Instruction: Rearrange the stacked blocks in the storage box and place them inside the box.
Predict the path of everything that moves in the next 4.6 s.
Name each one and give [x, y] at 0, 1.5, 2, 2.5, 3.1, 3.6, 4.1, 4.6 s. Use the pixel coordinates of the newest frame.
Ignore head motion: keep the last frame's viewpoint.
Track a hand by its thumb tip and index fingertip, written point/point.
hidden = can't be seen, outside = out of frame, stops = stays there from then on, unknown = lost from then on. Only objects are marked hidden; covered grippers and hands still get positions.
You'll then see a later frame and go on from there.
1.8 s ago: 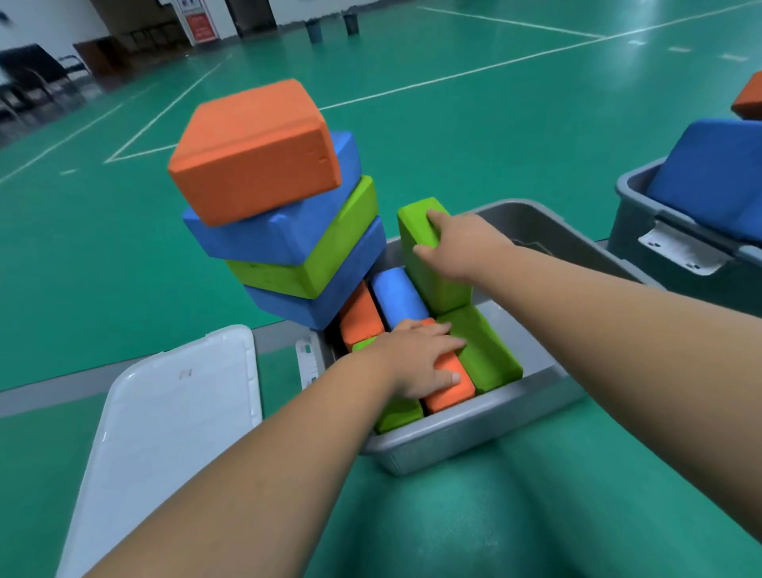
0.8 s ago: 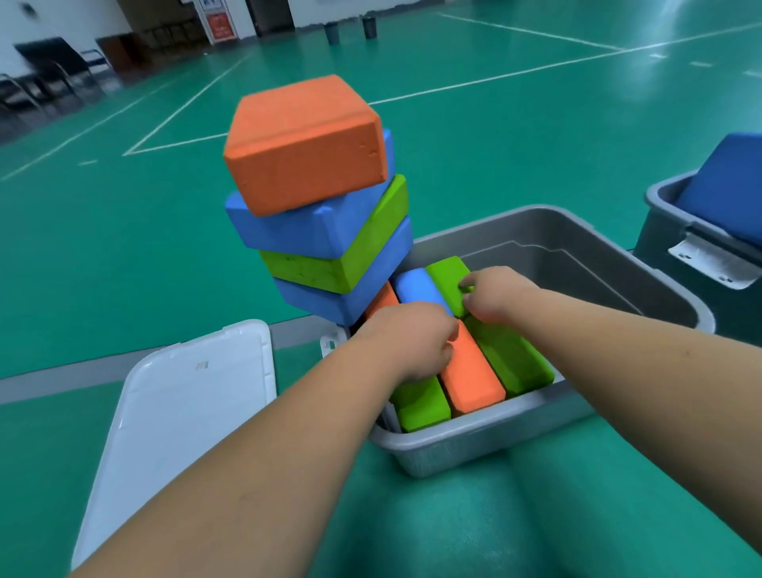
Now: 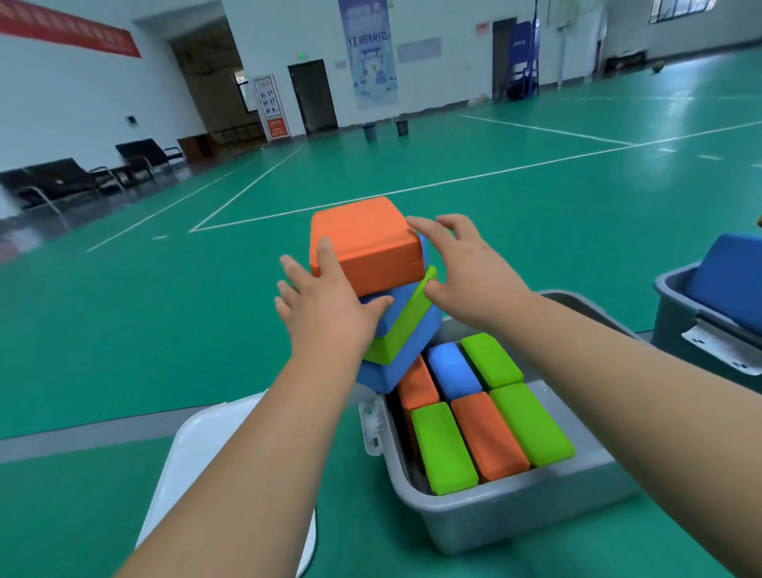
orange foam block: [367, 244] [566, 385] [564, 409] stops
blue foam block: [399, 298] [399, 298] [399, 298] [367, 288] [382, 272] [514, 267] [570, 284] [527, 314]
left hand: [389, 298]/[321, 241] [534, 442]/[514, 400] [513, 427]/[500, 414] [408, 310]/[411, 272] [391, 327]/[377, 271] [504, 340]/[491, 275] [528, 443]/[513, 387] [526, 446]/[510, 394]
right hand: [433, 283]/[413, 220] [571, 387]/[594, 349] [568, 419]/[587, 409] [484, 323]/[494, 333] [436, 269]/[459, 261] [556, 233]/[581, 229] [589, 279]/[628, 251] [539, 323]/[559, 287]

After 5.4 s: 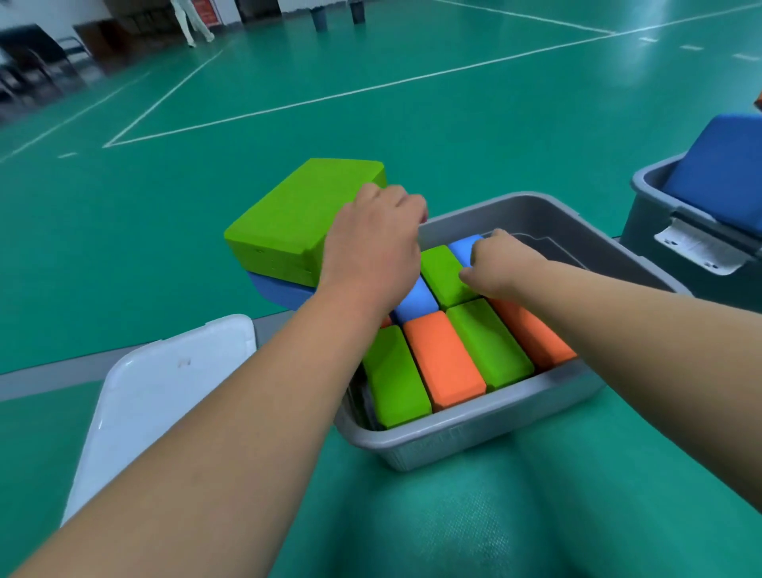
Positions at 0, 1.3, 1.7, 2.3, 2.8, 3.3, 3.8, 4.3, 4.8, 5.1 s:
blue foam block: [466, 249] [480, 262] stops
green foam block: [304, 218] [566, 160] [607, 233] [568, 302] [568, 306] [579, 317] stops
blue foam block: [280, 292] [280, 292] [280, 292] [280, 292] [280, 292] [328, 249] [355, 231] [535, 151] [547, 186] [532, 190]
left hand: [403, 234]/[416, 218] [493, 322]/[491, 265] [537, 360]/[536, 322] [519, 353]/[519, 330] [457, 317]/[458, 305] [334, 305]/[322, 251] [348, 294]/[329, 244] [457, 313]/[445, 260] [470, 363]/[462, 310] [468, 363]/[460, 310]
right hand: [465, 273]/[486, 276] [601, 116]/[645, 82] [604, 202]/[643, 157] [573, 315]/[591, 309] [555, 324]/[573, 282] [520, 274]/[537, 283] [443, 204]/[467, 221] [575, 125]/[614, 105] [560, 178]/[594, 131] [548, 176]/[574, 132]

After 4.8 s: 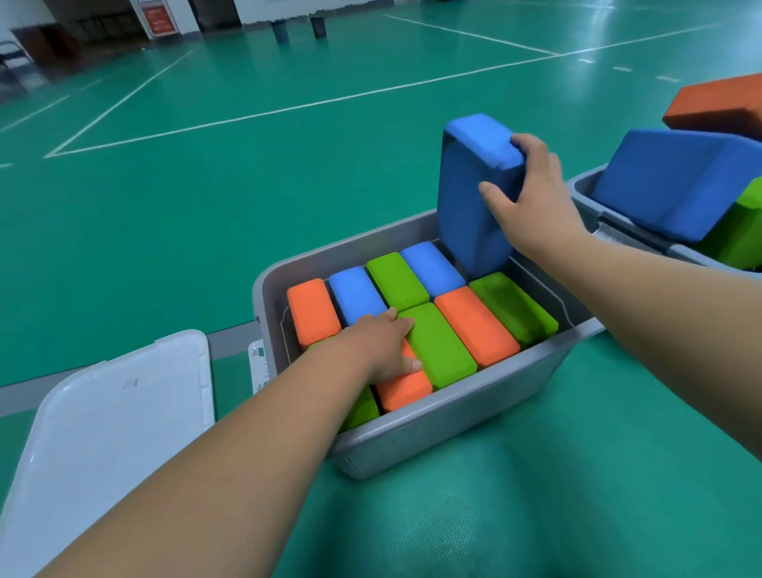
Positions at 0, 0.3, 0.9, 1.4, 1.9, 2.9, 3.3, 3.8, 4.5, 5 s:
blue foam block: [476, 194] [466, 197] [456, 239] [461, 252] [462, 259] stops
blue foam block: [673, 181] [673, 181] [673, 181] [673, 181] [673, 181] [673, 181] [673, 181] [673, 181] [663, 160] [662, 160]
green foam block: [738, 229] [738, 229] [738, 229] [738, 229] [738, 229] [738, 229] [738, 229] [738, 229] [743, 233] [726, 245]
left hand: [417, 366]/[410, 314] [415, 365]/[408, 315] [416, 367]/[410, 316] [419, 367]/[410, 317] [416, 365]/[410, 317] [451, 186]/[448, 186] outside outside outside/[687, 150] outside/[670, 160]
right hand: [488, 186]/[515, 143] [478, 185]/[500, 144] [465, 258]/[477, 241] [475, 269]/[490, 275] [473, 278]/[485, 275] [523, 159]/[517, 168] outside outside outside outside

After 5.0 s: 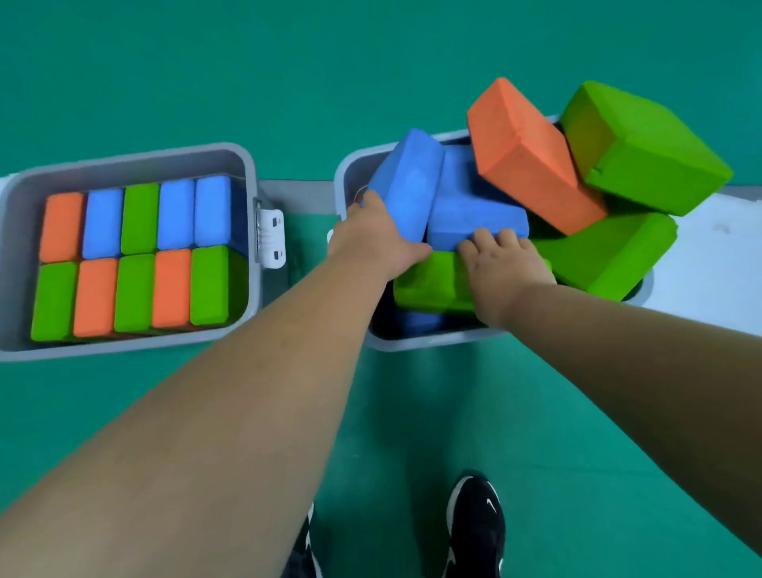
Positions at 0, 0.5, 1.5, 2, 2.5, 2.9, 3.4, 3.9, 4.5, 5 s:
blue foam block: [405, 185] [344, 195] [255, 172] [251, 179] [257, 177] [243, 185] [298, 204] stops
green foam block: [458, 280] [432, 267] [359, 239] [352, 232] [334, 201] [313, 186] [274, 140] [283, 153] [266, 181] [266, 181]
blue foam block: [474, 203] [474, 203] [474, 203] [474, 203] [474, 203] [474, 203] [474, 203] [474, 203] [473, 234] [485, 234]
orange foam block: [532, 157] [532, 157] [532, 157] [532, 157] [532, 157] [532, 157] [532, 157] [532, 157] [509, 131] [518, 133]
left hand: [429, 250]/[371, 204] [325, 222]/[290, 222] [205, 154]/[220, 174] [219, 181]/[219, 190] [234, 174]/[237, 196] [243, 186]/[236, 205] [224, 139]/[230, 157] [256, 145]/[211, 117] [457, 204]/[454, 177] [484, 216]/[476, 168]
right hand: [481, 289]/[469, 253] [452, 286]/[454, 246] [372, 242]/[373, 222] [378, 220]/[365, 227] [361, 188]/[358, 200] [342, 185]/[338, 184] [268, 160]/[289, 180] [340, 150]/[343, 170] [530, 170]/[556, 135] [518, 210]/[557, 159]

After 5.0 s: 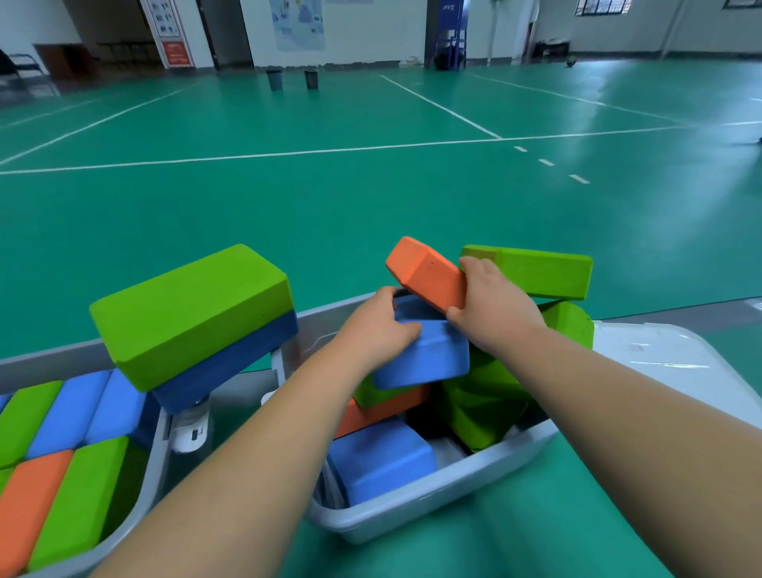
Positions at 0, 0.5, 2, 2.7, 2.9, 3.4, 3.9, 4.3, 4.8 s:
blue foam block: [425, 346] [418, 341] [192, 260] [158, 288] [152, 292] [144, 298] [179, 283] stops
orange foam block: [429, 274] [424, 252] [316, 199] [217, 184] [186, 183] [165, 211] [163, 242] stops
left hand: [418, 324]/[400, 290] [396, 335]/[393, 361] [83, 216]/[111, 253] [65, 243]/[84, 298] [20, 246]/[85, 288] [65, 295]/[92, 305] [138, 427]/[141, 435] [279, 411]/[274, 421] [317, 427]/[322, 420]
right hand: [446, 314]/[462, 269] [427, 290]/[450, 265] [307, 256]/[318, 182] [215, 257]/[171, 170] [185, 259]/[134, 171] [157, 276]/[140, 195] [190, 297]/[180, 276] [328, 364]/[326, 368] [401, 402]/[408, 399]

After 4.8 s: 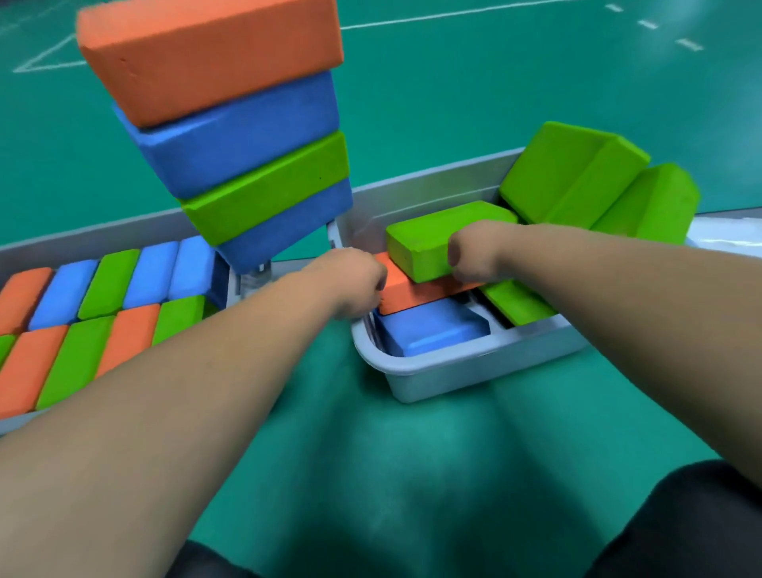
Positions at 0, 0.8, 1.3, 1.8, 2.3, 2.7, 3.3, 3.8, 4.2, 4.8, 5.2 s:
green foam block: [441, 238] [446, 237] [453, 226] [437, 223] stops
orange foam block: [411, 288] [418, 290] [438, 280] [430, 282] [422, 251] [404, 239] [395, 232] [394, 238] [390, 244] [383, 243] [375, 236]
blue foam block: [431, 327] [431, 327] [431, 327] [432, 329] [417, 325] [440, 304] [421, 310] [395, 313] [414, 315] [410, 315] [408, 314]
left hand: [374, 292]/[378, 289] [405, 256]/[390, 270] [413, 225]/[414, 221] [411, 280]/[395, 276] [400, 245]/[399, 239] [405, 248]/[390, 242] [405, 249]/[404, 246] [394, 249]/[393, 250] [416, 342]/[387, 303] [403, 352]/[382, 298] [401, 338]/[394, 301]
right hand: [460, 272]/[466, 272] [460, 271]/[458, 231] [467, 210]/[490, 201] [457, 323]/[486, 313] [423, 311]/[446, 320] [431, 256]/[447, 262] [392, 299]/[419, 287] [399, 295]/[419, 309] [388, 240]/[415, 236] [397, 247]/[404, 236] [366, 264]/[392, 228]

